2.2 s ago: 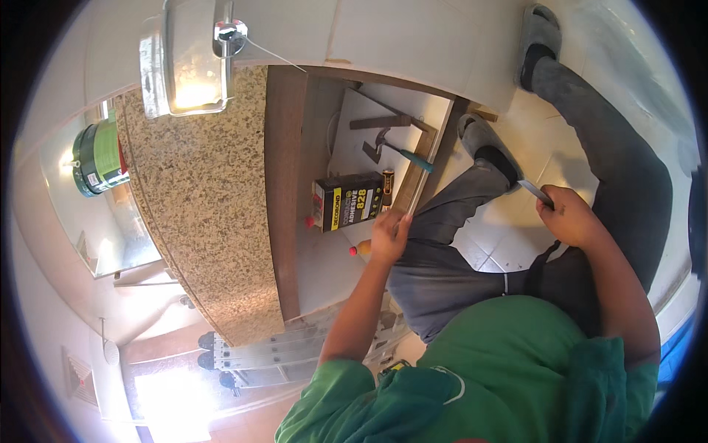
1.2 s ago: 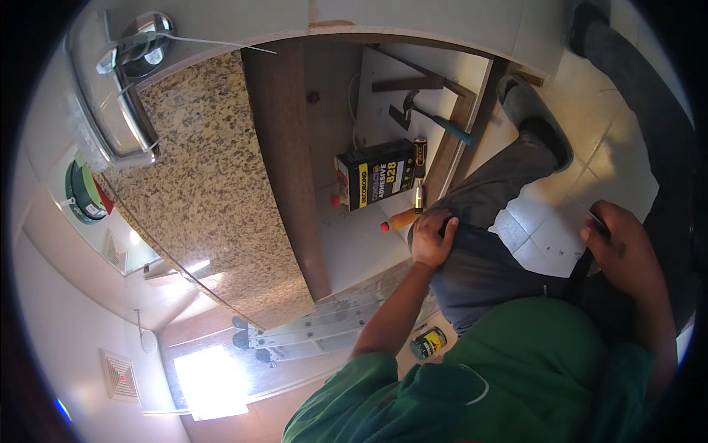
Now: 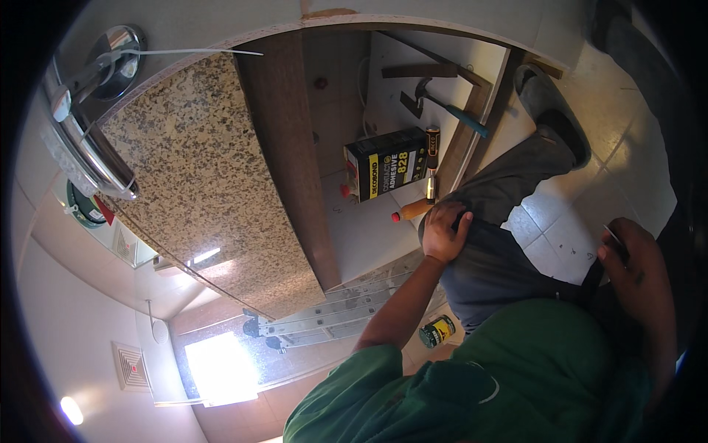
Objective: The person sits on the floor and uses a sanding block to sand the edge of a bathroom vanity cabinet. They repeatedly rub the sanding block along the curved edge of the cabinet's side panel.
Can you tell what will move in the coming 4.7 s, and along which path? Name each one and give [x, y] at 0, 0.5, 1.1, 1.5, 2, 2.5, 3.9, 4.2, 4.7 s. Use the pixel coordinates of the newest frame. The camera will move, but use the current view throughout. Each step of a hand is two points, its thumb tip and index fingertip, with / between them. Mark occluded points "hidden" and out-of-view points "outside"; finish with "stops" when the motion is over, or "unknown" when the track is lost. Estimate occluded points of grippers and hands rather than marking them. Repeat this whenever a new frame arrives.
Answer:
flat gray sanding file: [616, 239] [616, 236] [612, 211] [618, 181] [622, 169] [622, 165] [625, 166] [628, 188] [642, 189]
left hand: [469, 215]/[462, 209] [468, 214]/[462, 208] [468, 213]/[464, 207] [421, 123]/[422, 105] [314, 57]/[321, 36] [341, 60]/[351, 39] [505, 261]/[496, 241] [438, 175]/[437, 164] [418, 149]/[430, 137]
right hand: [607, 251]/[613, 237] [607, 250]/[612, 236] [604, 230]/[609, 224] [611, 199]/[621, 204] [616, 189]/[623, 187] [618, 184]/[624, 187] [626, 183]/[629, 185] [629, 203]/[634, 205] [642, 206]/[645, 210]

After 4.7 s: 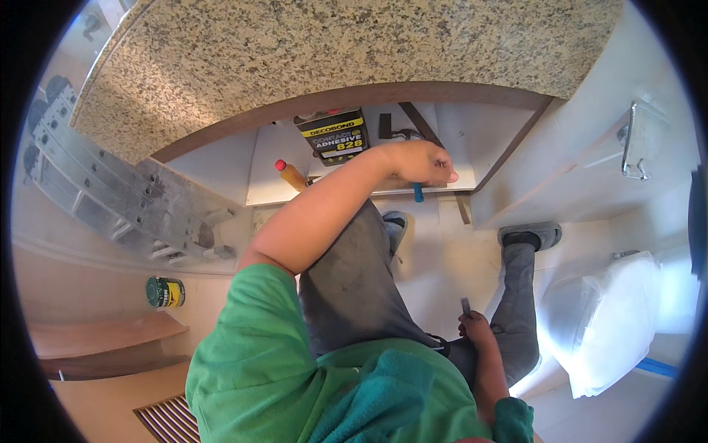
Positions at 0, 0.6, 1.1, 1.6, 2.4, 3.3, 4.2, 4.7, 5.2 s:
left hand: [455, 181]/[446, 179] [423, 91]/[436, 82] [411, 86]/[417, 99] [387, 72]/[415, 88] [360, 69]/[414, 88] unknown

